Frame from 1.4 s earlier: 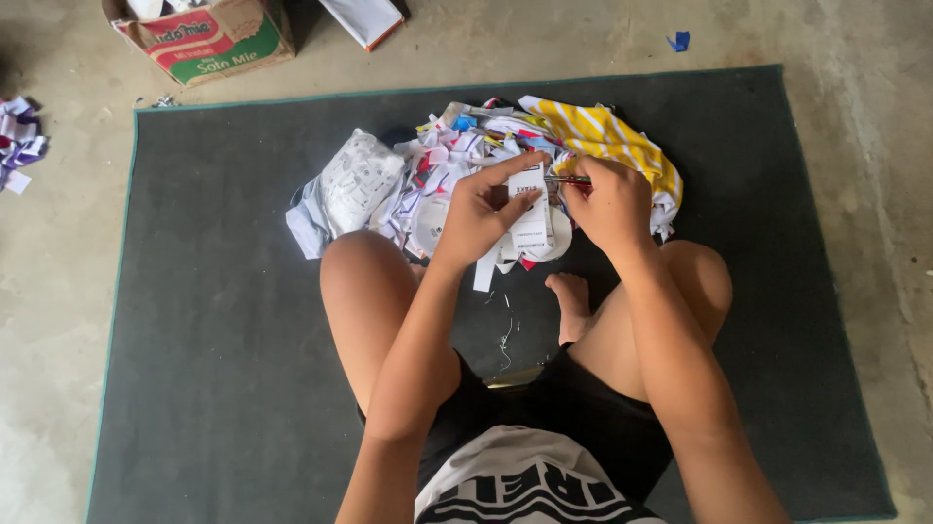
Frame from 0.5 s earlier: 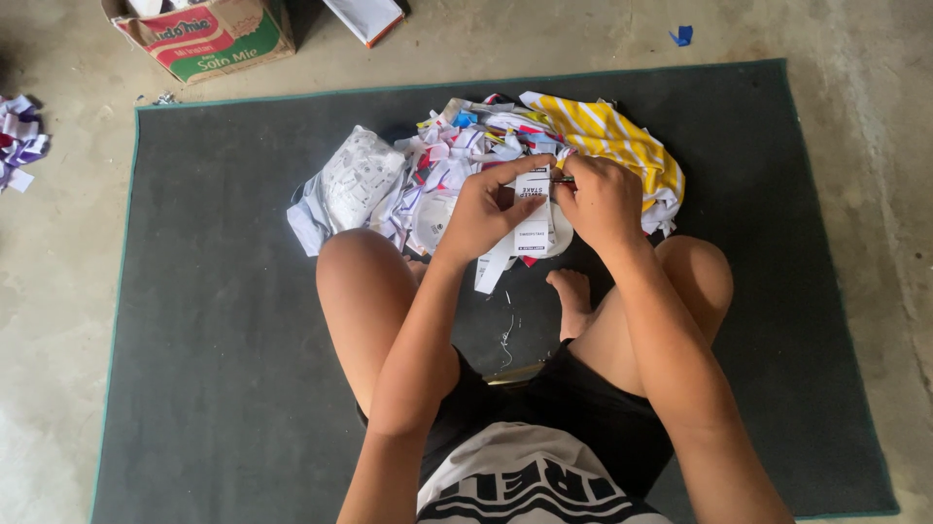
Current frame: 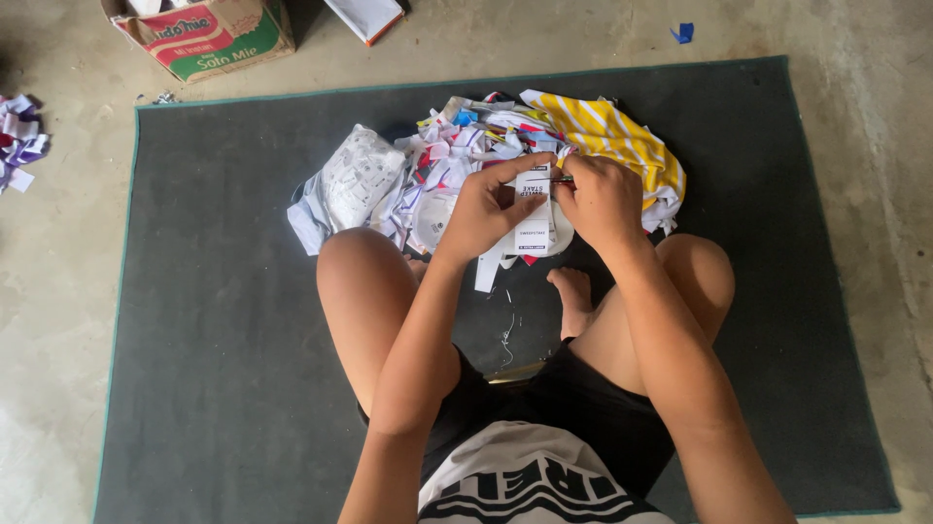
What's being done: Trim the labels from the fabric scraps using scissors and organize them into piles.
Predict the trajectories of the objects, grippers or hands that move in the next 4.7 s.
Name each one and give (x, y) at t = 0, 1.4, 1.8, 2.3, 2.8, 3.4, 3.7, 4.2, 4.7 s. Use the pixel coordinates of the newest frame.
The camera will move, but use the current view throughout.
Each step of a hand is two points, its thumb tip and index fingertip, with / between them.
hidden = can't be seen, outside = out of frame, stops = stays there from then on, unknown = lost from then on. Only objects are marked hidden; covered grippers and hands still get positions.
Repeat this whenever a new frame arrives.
thread snips with red and green handles: (564, 179) (564, 178) (563, 177) (558, 178) (560, 178) (560, 178) (561, 179) (558, 175) (588, 147)
right hand: (564, 181)/(571, 180) (565, 179)/(573, 182) (564, 176)/(571, 181) (565, 176)/(571, 178) (566, 176)/(573, 180) (566, 179)/(570, 181) (566, 180)/(572, 182) (564, 174)/(575, 174) (545, 163)/(552, 172)

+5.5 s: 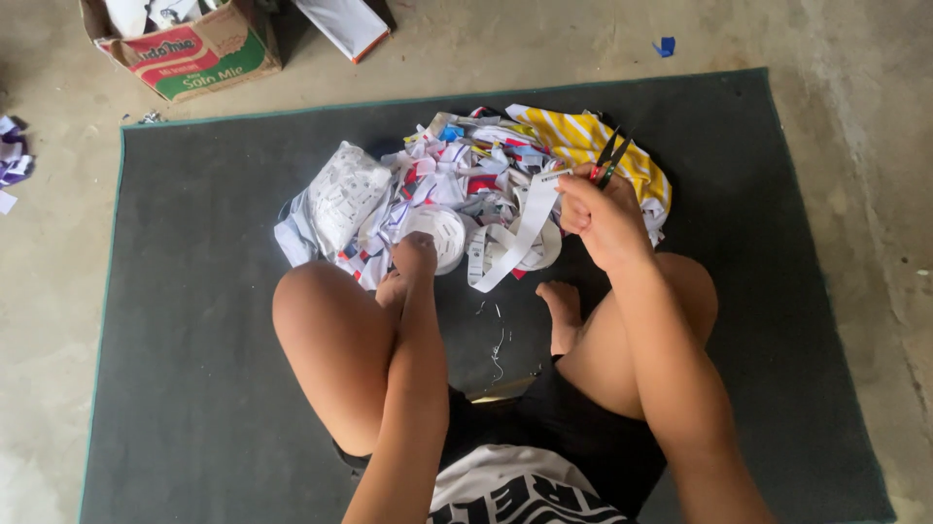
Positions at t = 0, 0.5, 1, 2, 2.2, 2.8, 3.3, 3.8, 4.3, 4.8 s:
thread snips with red and green handles: (606, 160) (609, 163) (604, 165) (585, 169) (564, 191) (589, 157) (580, 157) (574, 173) (559, 185) (557, 188)
long white printed label ribbon: (522, 236) (521, 237) (517, 232) (513, 238) (500, 220) (501, 246) (495, 240) (499, 257) stops
white printed clothing label: (457, 236) (436, 237) (442, 232) hidden hidden hidden hidden hidden hidden hidden
white printed clothing label: hidden hidden hidden hidden (518, 178) (521, 196) (521, 204) (528, 216) (530, 225) (533, 227)
left hand: (428, 238)/(427, 234) (431, 233)/(427, 228) (431, 236)/(422, 231) (530, 153)/(520, 116) (512, 165)/(505, 120) (520, 195)/(510, 123) (520, 184)/(520, 144) (526, 205)/(530, 148) (531, 210)/(538, 153) (533, 212)/(542, 157)
right hand: (557, 179)/(568, 184) (562, 179)/(565, 185) (559, 179)/(562, 185) (544, 179)/(552, 185) (530, 206)/(544, 210) (604, 127)/(587, 178) (560, 167)/(558, 176) (592, 144)/(591, 185) (575, 157)/(579, 193) (577, 156)/(577, 194)

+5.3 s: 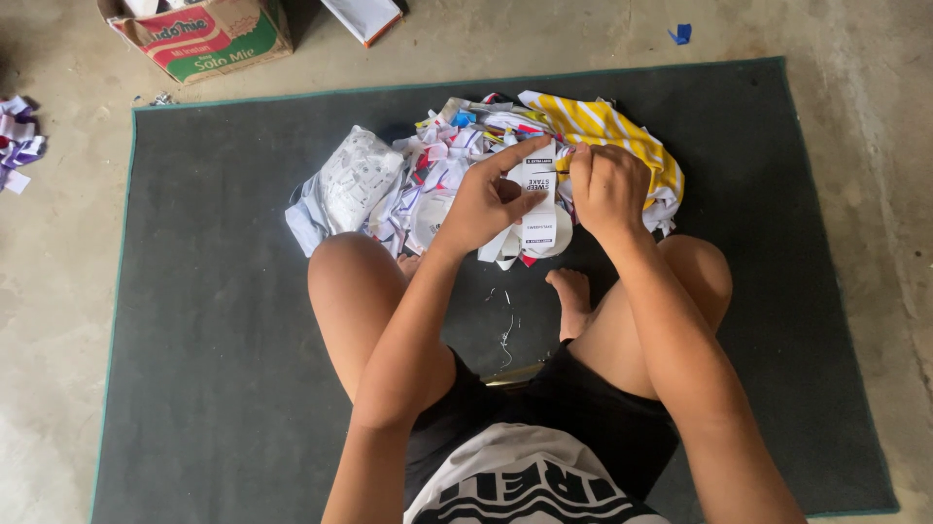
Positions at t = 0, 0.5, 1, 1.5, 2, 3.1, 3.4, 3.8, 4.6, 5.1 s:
thread snips with red and green handles: (563, 172) (573, 159) (568, 169) (568, 169) (567, 169) (565, 173) (565, 173) (564, 173) (575, 163) (593, 145)
right hand: (583, 141)/(585, 179) (596, 129)/(592, 170) (586, 141)/(592, 180) (589, 139)/(590, 179) (588, 137)/(592, 179) (585, 142)/(589, 181) (583, 142)/(589, 181) (583, 142)/(586, 180) (596, 139)/(596, 180) (558, 153)/(567, 168)

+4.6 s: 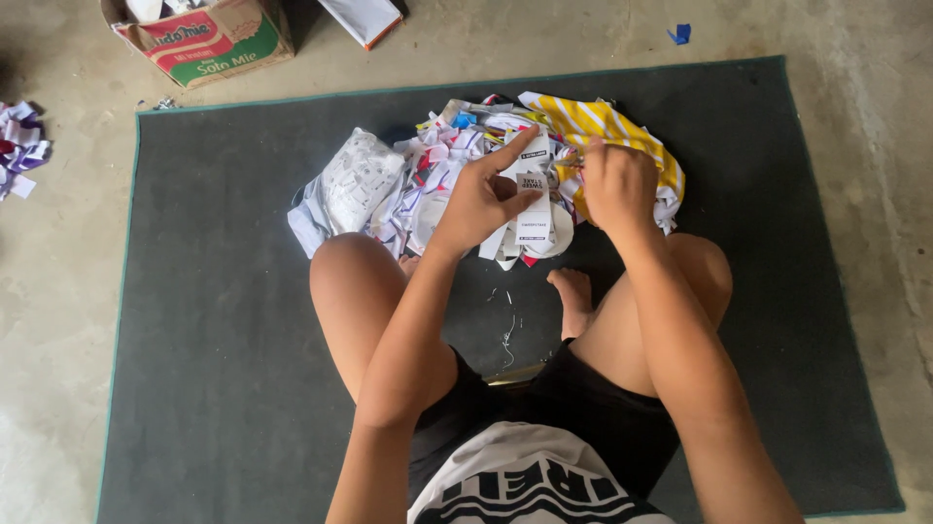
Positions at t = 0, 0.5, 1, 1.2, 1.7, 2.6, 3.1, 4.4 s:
thread snips with red and green handles: (574, 163) (592, 145) (592, 146) (592, 154) (584, 167) (581, 178) (589, 172) (564, 168)
long white printed label ribbon: (501, 243) (510, 241) (530, 212) (519, 209) (512, 203) (513, 181) (517, 179) (527, 204)
white printed clothing label: (534, 210) (534, 211) (478, 221) (463, 223) (437, 228) (453, 213) (450, 209) hidden
left hand: (534, 194)/(536, 130) (542, 203)/(552, 137) (435, 201)/(414, 188) (430, 226)/(422, 222) (441, 226)/(431, 219) (466, 223)/(457, 222) (471, 210)/(461, 219) (529, 172)/(527, 132)
right hand: (595, 139)/(595, 179) (557, 153)/(566, 168) (557, 159)/(559, 160) (554, 165)/(556, 164) (547, 174)/(548, 172) (543, 182)/(541, 184) (550, 171)/(550, 170) (564, 189)/(558, 185)

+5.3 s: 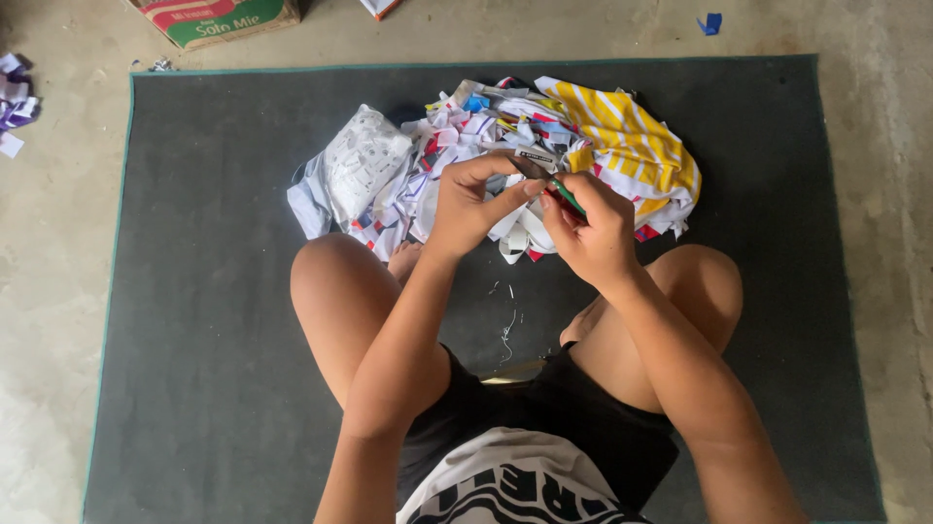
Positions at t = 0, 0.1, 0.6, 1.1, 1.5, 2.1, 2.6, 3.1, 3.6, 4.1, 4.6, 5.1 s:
thread snips with red and green handles: (554, 188) (554, 186) (553, 183) (605, 144) (622, 139) (618, 137) (614, 159) (587, 155) (578, 160) stops
long white printed label ribbon: (513, 221) (513, 220) (515, 219) (526, 217) (530, 232) (534, 236) (535, 237) (538, 241) stops
white printed clothing label: hidden hidden hidden (518, 172) (537, 195) (547, 189) (556, 190) (550, 197) stops
left hand: (542, 189)/(536, 177) (542, 188)/(538, 178) (538, 178)/(535, 172) (519, 166)/(520, 134) (537, 182)/(541, 129) (544, 178)/(538, 106) (553, 181)/(557, 116) (548, 185)/(554, 120) stops
right hand: (546, 190)/(554, 185) (545, 191)/(551, 189) (543, 189)/(546, 185) (593, 161)/(587, 152) (625, 140)/(601, 172) (606, 148)/(604, 153) (593, 157)/(615, 146) (588, 151)/(602, 155) (581, 161)/(590, 161) stops

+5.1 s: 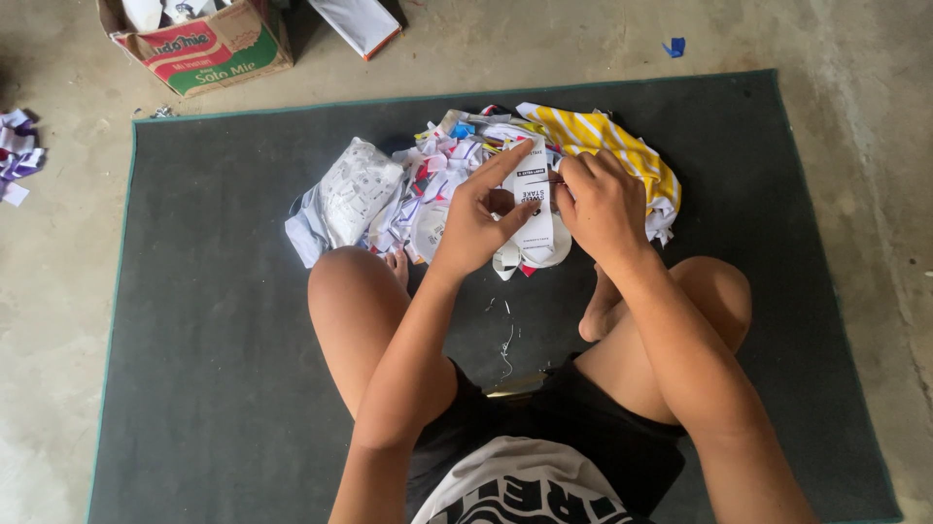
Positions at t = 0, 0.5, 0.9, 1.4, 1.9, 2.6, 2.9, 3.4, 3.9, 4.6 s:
thread snips with red and green handles: (554, 176) (554, 177) (553, 177) (554, 177) (553, 178) (551, 182) (551, 182) (580, 163) (596, 152) (594, 159)
long white printed label ribbon: (522, 255) (522, 255) (522, 256) (523, 256) (522, 256) (522, 257) (522, 257) (523, 253) (535, 202) (528, 202)
white printed clothing label: (532, 214) (534, 215) (534, 214) (534, 214) (534, 214) (536, 217) (536, 217) (538, 219) (455, 189) (446, 232)
left hand: (530, 204)/(529, 143) (530, 204)/(529, 143) (531, 204)/(530, 144) (531, 205)/(530, 143) (532, 204)/(530, 143) (535, 207)/(533, 143) (536, 208)/(535, 145) (542, 213)/(549, 155) (462, 205)/(446, 175) (440, 232)/(436, 225)
right hand: (561, 177)/(567, 181) (562, 176)/(568, 185) (563, 174)/(570, 187) (564, 176)/(569, 186) (563, 177)/(568, 185) (565, 178)/(566, 185) (564, 176)/(567, 188) (548, 176)/(556, 179) (556, 159)/(566, 159) (557, 163)/(562, 161)

